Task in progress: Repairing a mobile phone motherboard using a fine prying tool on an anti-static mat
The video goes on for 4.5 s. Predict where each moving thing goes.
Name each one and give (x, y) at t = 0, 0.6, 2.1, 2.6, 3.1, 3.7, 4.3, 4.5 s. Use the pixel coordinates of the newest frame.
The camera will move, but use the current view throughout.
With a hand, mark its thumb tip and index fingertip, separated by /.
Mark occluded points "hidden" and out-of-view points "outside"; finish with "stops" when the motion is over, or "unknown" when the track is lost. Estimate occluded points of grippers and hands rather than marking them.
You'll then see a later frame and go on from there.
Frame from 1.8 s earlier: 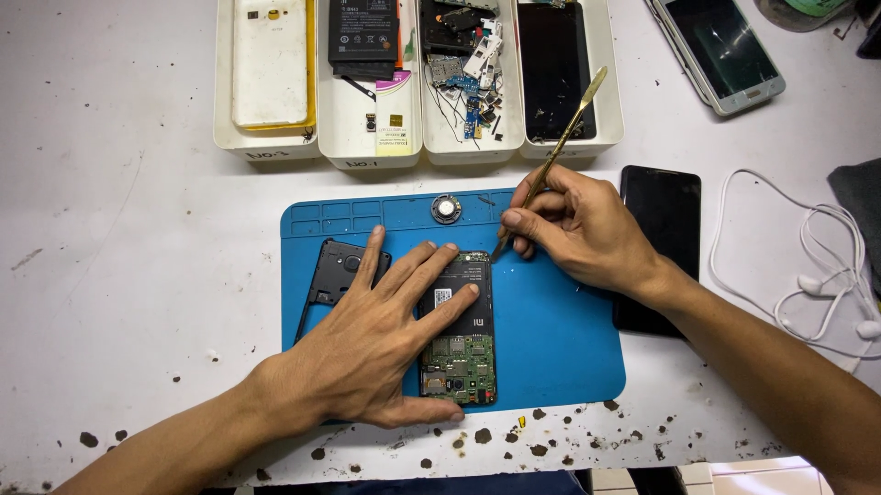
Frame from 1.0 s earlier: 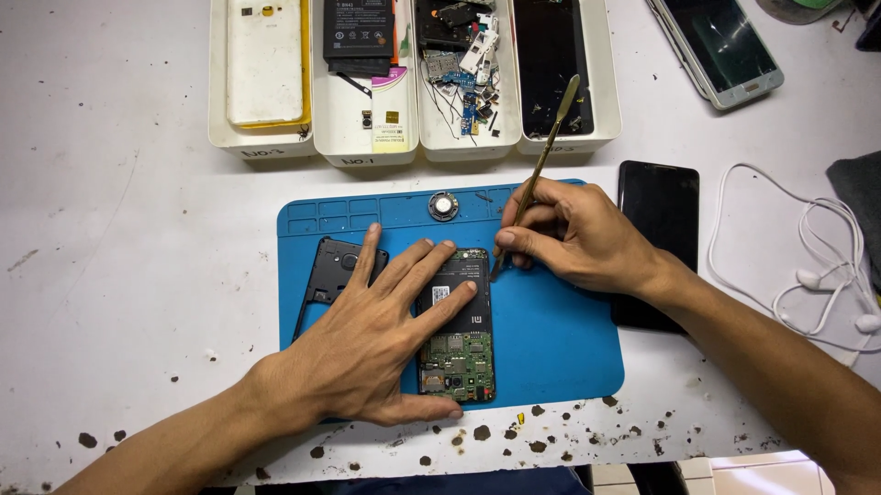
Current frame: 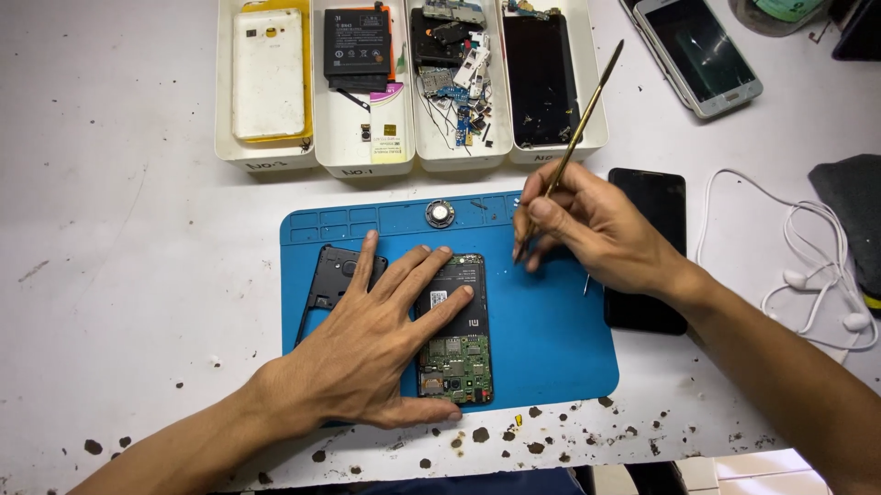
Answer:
gold metal prying tool: (567, 154) (546, 194) (532, 182) (524, 191) (520, 197) (519, 204) stops
right hand: (534, 208)/(524, 209) (521, 254)/(516, 256) (494, 249)/(501, 236) (494, 262)/(499, 248) (493, 267)/(496, 252) (491, 278)/(493, 261) (496, 290)/(493, 270) (494, 285)/(497, 268)

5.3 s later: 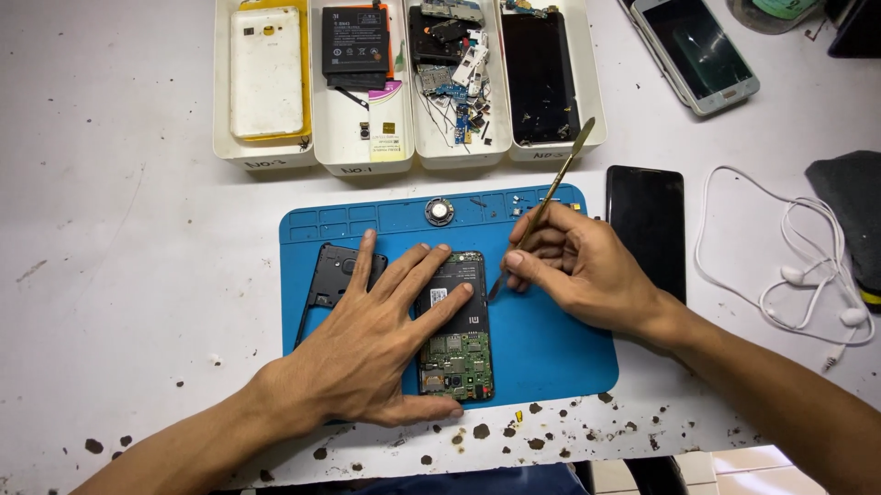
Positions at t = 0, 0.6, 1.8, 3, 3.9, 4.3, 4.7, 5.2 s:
gold metal prying tool: (542, 209) (549, 199) (555, 190) (569, 186) (580, 183) (576, 187) (570, 191) (568, 194)
right hand: (507, 262)/(510, 247) (512, 247)/(517, 235) (512, 234)/(520, 225) (519, 227)/(525, 217) (524, 220)/(531, 210) (519, 226)/(527, 216) (517, 232)/(525, 222) (518, 237)/(526, 227)

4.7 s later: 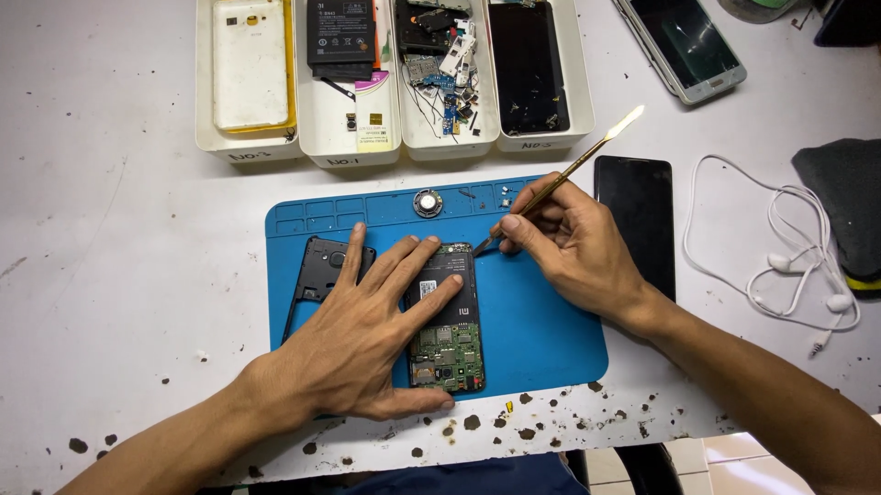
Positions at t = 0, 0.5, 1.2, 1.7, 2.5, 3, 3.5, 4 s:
gold metal prying tool: (557, 182) (555, 184) (555, 189) (546, 194) (691, 176) (683, 204) (687, 202) (746, 1)
black smartphone: (636, 237) (636, 237) (636, 237) (636, 237) (636, 237) (644, 242) (652, 240) (696, 27)
right hand: (506, 223)/(514, 213) (506, 228)/(514, 218) (507, 229)/(512, 222) (499, 238)/(505, 228) (607, 199)/(683, 164) (591, 238)/(687, 256) (614, 245)/(690, 257) (659, 63)/outside

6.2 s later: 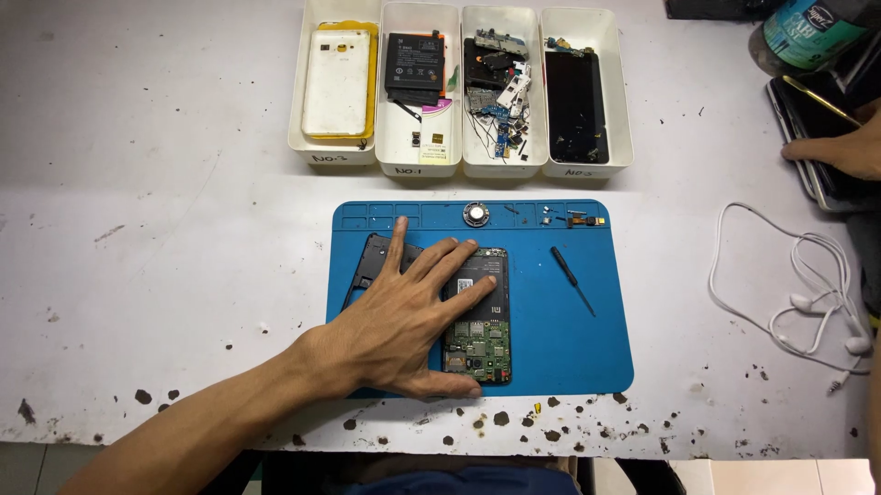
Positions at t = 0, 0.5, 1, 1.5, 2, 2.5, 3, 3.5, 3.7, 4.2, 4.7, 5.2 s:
gold metal prying tool: hidden (635, 243) (584, 229) (586, 203) (582, 203) (588, 199) (580, 224) (573, 230) (573, 229) (573, 229) (567, 241) (588, 224)

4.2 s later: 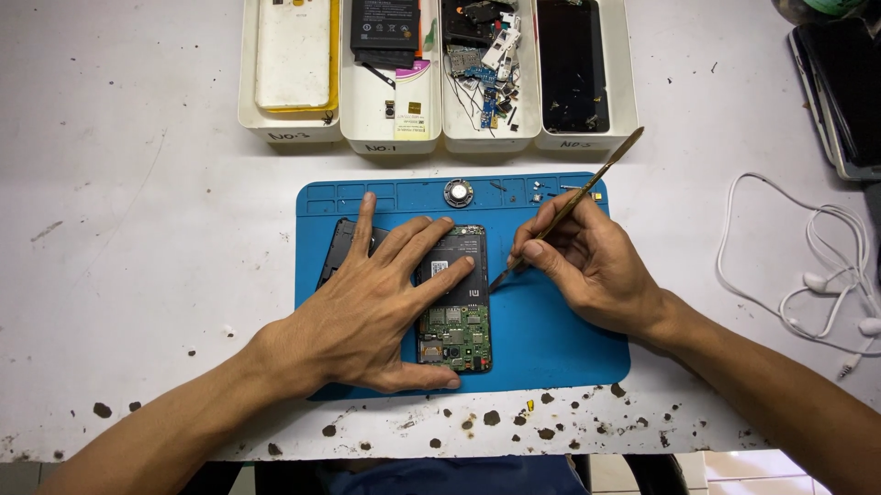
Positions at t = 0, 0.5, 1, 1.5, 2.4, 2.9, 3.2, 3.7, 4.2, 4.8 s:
gold metal prying tool: (567, 208) (560, 222) (584, 203) (557, 232) (550, 244) (551, 236) (563, 193) (576, 170) (581, 171) (548, 233)
right hand: (528, 252)/(537, 235) (525, 266)/(532, 246) (539, 244)/(540, 213) (525, 273)/(525, 252) (520, 294)/(523, 274) (521, 281)/(523, 261) (523, 232)/(526, 209) (529, 205)/(537, 192) (530, 204)/(541, 189) (517, 275)/(523, 258)

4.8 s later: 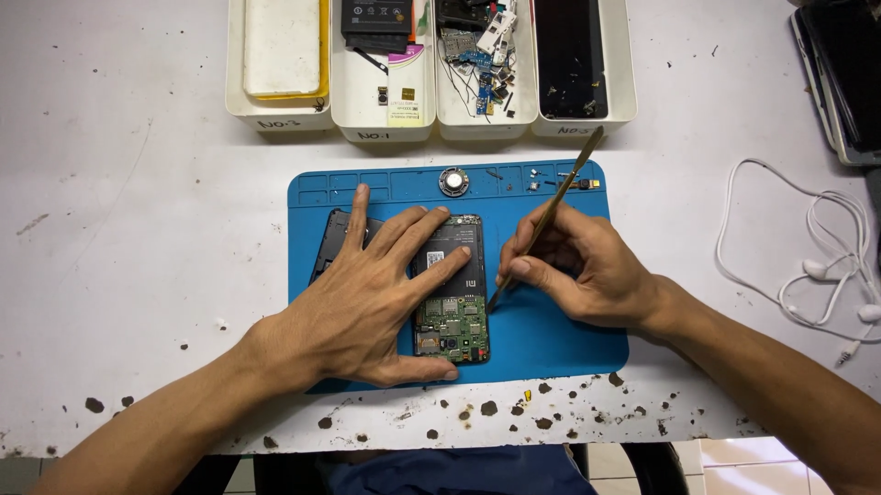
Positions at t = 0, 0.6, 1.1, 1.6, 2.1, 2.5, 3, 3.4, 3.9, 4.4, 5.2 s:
gold metal prying tool: (545, 220) (549, 193) (603, 170) (590, 172) (624, 169) (577, 198) (574, 191) (548, 224) (536, 238) (528, 253) (545, 212)
left hand: (456, 379)/(468, 251) (457, 380)/(468, 252) (454, 353)/(469, 239) (446, 307)/(453, 247) (428, 279)/(447, 245) (448, 305)/(434, 279) (442, 378)/(464, 306) stops
right hand: (514, 264)/(520, 246) (515, 241)/(523, 226) (550, 195)/(547, 185) (536, 199)/(532, 189) (565, 198)/(556, 183) (545, 233)/(537, 223) (537, 221)/(532, 213) (521, 262)/(514, 252) (515, 275)/(506, 267) (510, 292)/(501, 284) (517, 253)/(511, 241)

